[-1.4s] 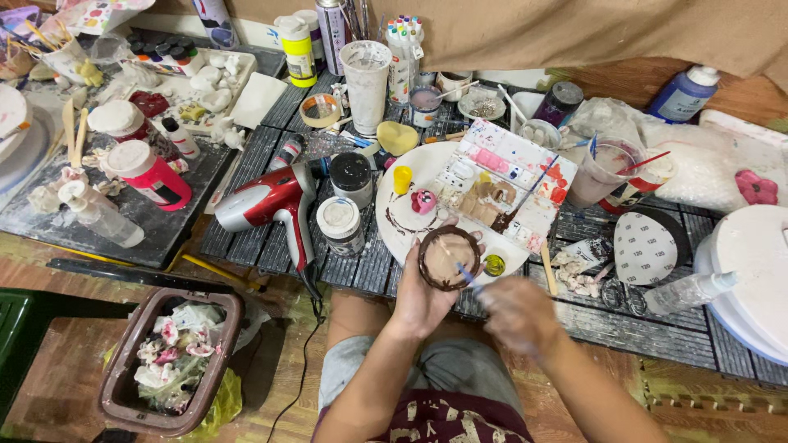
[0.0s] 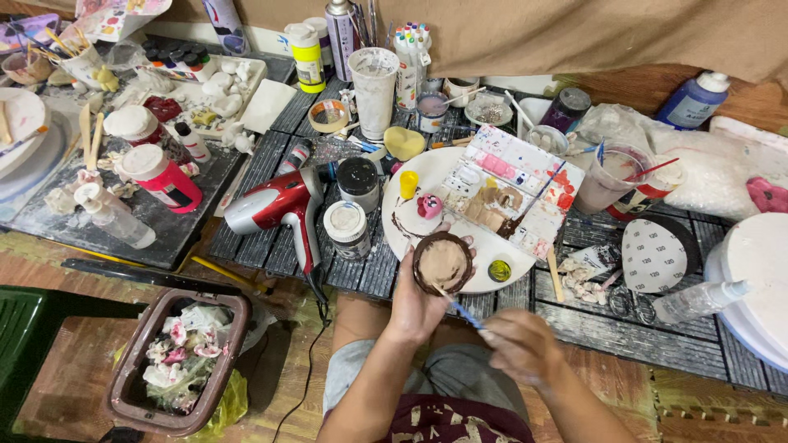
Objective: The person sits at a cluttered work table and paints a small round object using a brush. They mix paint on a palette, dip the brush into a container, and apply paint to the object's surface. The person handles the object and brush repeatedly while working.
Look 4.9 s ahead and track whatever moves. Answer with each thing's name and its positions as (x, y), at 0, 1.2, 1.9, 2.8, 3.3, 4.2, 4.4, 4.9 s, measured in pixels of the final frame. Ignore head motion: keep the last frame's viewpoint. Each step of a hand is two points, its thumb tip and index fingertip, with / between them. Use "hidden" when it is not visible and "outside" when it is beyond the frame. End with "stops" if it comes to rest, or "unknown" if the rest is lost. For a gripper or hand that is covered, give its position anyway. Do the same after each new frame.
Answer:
small round brown-rimmed dish: (442, 265) (462, 268) (468, 275) (465, 276) (462, 277) (458, 276) (462, 282) (466, 281)
blue-handled paintbrush: (475, 322) (502, 317) (546, 296) (533, 297) (534, 304) (495, 332) (529, 323) (511, 330)
left hand: (411, 245)/(448, 226) (431, 249)/(470, 235) (439, 254)/(478, 242) (434, 254)/(475, 240) (433, 257)/(471, 241) (428, 249)/(472, 241) (433, 252)/(482, 252) (440, 257)/(480, 248)
right hand: (490, 346)/(496, 333) (520, 336)/(516, 323) (584, 293)/(565, 296) (554, 299)/(547, 299) (559, 315)/(552, 307) (508, 350)/(510, 336) (538, 341)/(542, 325) (513, 338)/(521, 330)

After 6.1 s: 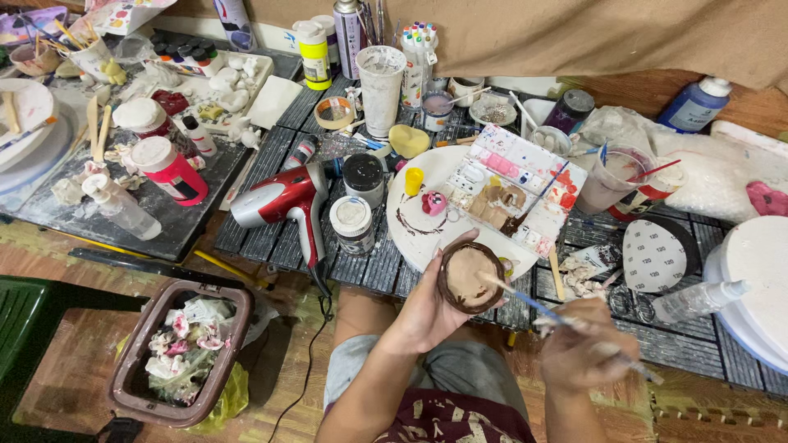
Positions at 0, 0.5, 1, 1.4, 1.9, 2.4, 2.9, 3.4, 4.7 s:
blue-handled paintbrush: (560, 321) (532, 326) (538, 325) (520, 342) (546, 326) (517, 346) (554, 310) (550, 306) (512, 323)
right hand: (607, 345)/(584, 329) (541, 335)/(545, 324) (550, 338)/(545, 326) (537, 351)/(526, 336) (552, 350)/(547, 333) (529, 352)/(523, 338) (582, 295)/(563, 309) (561, 317)/(548, 309) (521, 351)/(521, 330)

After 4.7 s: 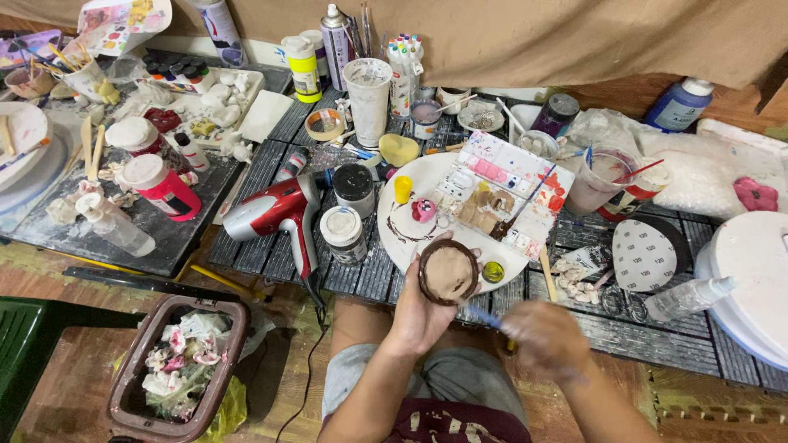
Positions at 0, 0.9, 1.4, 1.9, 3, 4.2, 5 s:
small round brown-rimmed dish: (448, 272) (444, 266) (425, 259) (411, 253) (437, 263) (442, 274) (442, 274)
blue-handled paintbrush: (502, 325) (502, 334) (585, 290) (566, 236) (556, 282) (501, 310) (496, 313)
paint-stained white rectangular palette: (507, 193) (507, 193) (507, 193) (509, 188) (491, 180) stops
left hand: (415, 254)/(451, 234) (415, 253)/(446, 231) (392, 251)/(422, 228) (386, 249)/(403, 224) (409, 262)/(430, 232) (410, 272)/(432, 238) (410, 275)/(428, 237)
right hand: (512, 352)/(512, 332) (507, 338)/(510, 327) (619, 309)/(595, 296) (581, 234)/(569, 237) (571, 288)/(567, 282) (514, 317)/(508, 317) (509, 325)/(504, 322)

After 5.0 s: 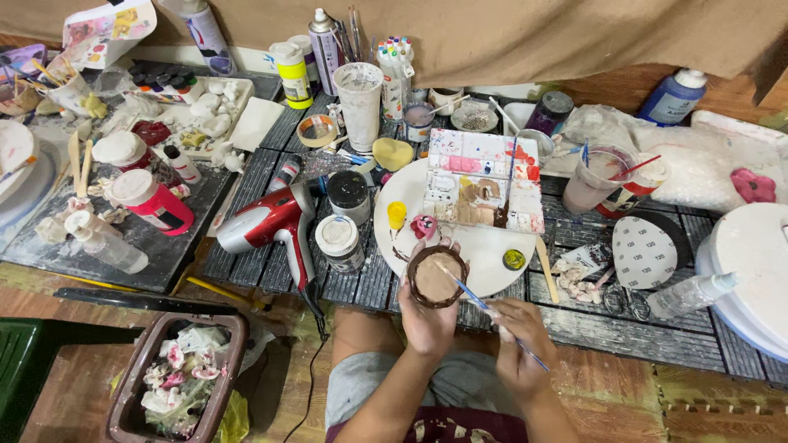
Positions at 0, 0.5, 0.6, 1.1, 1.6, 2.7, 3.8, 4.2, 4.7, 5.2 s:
small round brown-rimmed dish: (437, 277) (424, 274) (425, 275) (427, 269) (434, 276) (436, 277) (429, 277) (421, 276) (428, 279) (442, 277)
blue-handled paintbrush: (492, 315) (484, 320) (491, 315) (488, 334) (503, 323) (506, 315) (503, 317) (515, 308) (547, 274) (518, 307)
left hand: (404, 279)/(422, 240) (392, 275)/(410, 238) (392, 276)/(411, 237) (398, 269)/(417, 235) (402, 269)/(427, 237) (407, 270)/(431, 241) (401, 273)/(424, 240) (388, 268)/(414, 238) (390, 255)/(435, 232) (406, 252)/(453, 229)
right hand: (505, 327)/(501, 323) (500, 325)/(492, 322) (499, 326)/(493, 320) (495, 335)/(489, 333) (511, 331)/(506, 325) (524, 323)/(516, 319) (510, 321)/(503, 321) (555, 317)/(535, 324) (578, 280)/(566, 277) (528, 305)/(519, 308)

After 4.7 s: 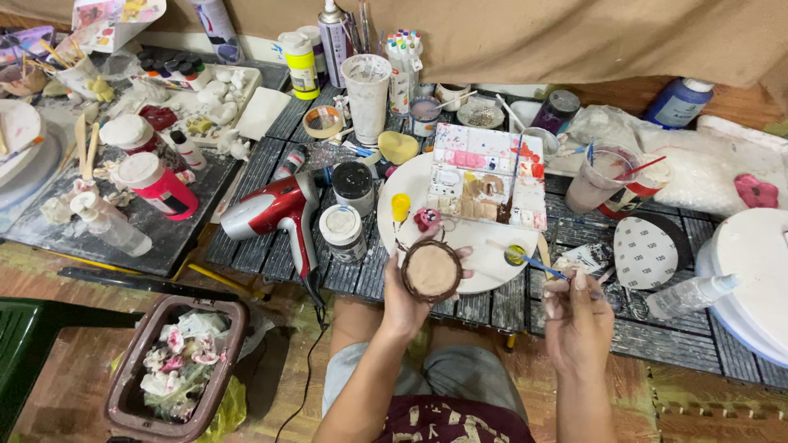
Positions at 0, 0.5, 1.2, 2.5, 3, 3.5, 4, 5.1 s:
small round brown-rimmed dish: (431, 271) (446, 270) stops
blue-handled paintbrush: (549, 271) (521, 301) (523, 304) (509, 306) (512, 329) (509, 312) (518, 326) (481, 326)
left hand: (394, 246)/(440, 225) (411, 243)/(459, 222) (408, 243)/(459, 231) stops
right hand: (580, 277)/(569, 274) (531, 300)/(522, 302) (523, 307)/(516, 308) (506, 323)/(504, 310) (504, 332)/(506, 323) (502, 330)/(503, 316) (506, 324)/(504, 317) (478, 345)/(484, 328)

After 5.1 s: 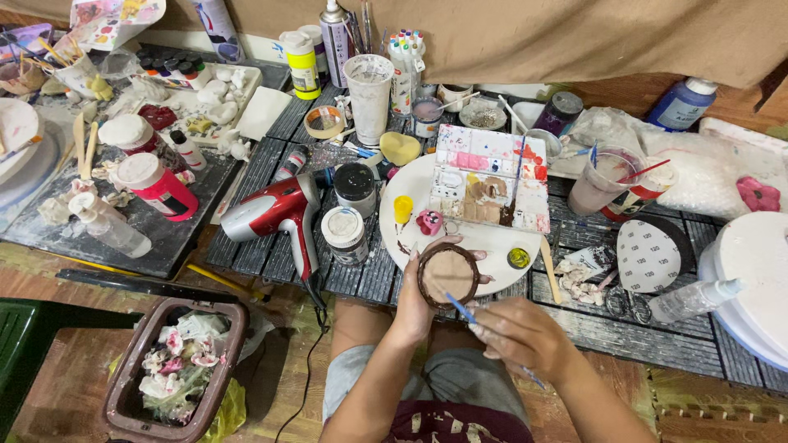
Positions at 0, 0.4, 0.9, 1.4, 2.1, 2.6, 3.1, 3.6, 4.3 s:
small round brown-rimmed dish: (447, 276) (454, 278) (451, 277) (447, 276) (445, 275) (440, 274) (441, 273) (423, 266) (407, 255)
blue-handled paintbrush: (484, 331) (508, 315) (516, 337) (509, 322) (507, 320) (501, 330) (511, 312) (606, 260) (530, 235)
left hand: (413, 249)/(459, 238) (419, 249)/(468, 241) (417, 250)/(464, 240) (411, 250)/(459, 239) (409, 251)/(457, 238) (406, 251)/(450, 239) (407, 250)/(452, 239) (394, 247)/(430, 230) (380, 247)/(397, 221)
right hand: (480, 351)/(486, 333) (506, 326)/(506, 321) (509, 336)/(513, 330) (501, 340)/(506, 327) (505, 337)/(506, 324) (505, 342)/(504, 331) (528, 318)/(511, 318) (627, 263)/(611, 261) (531, 235)/(529, 231)

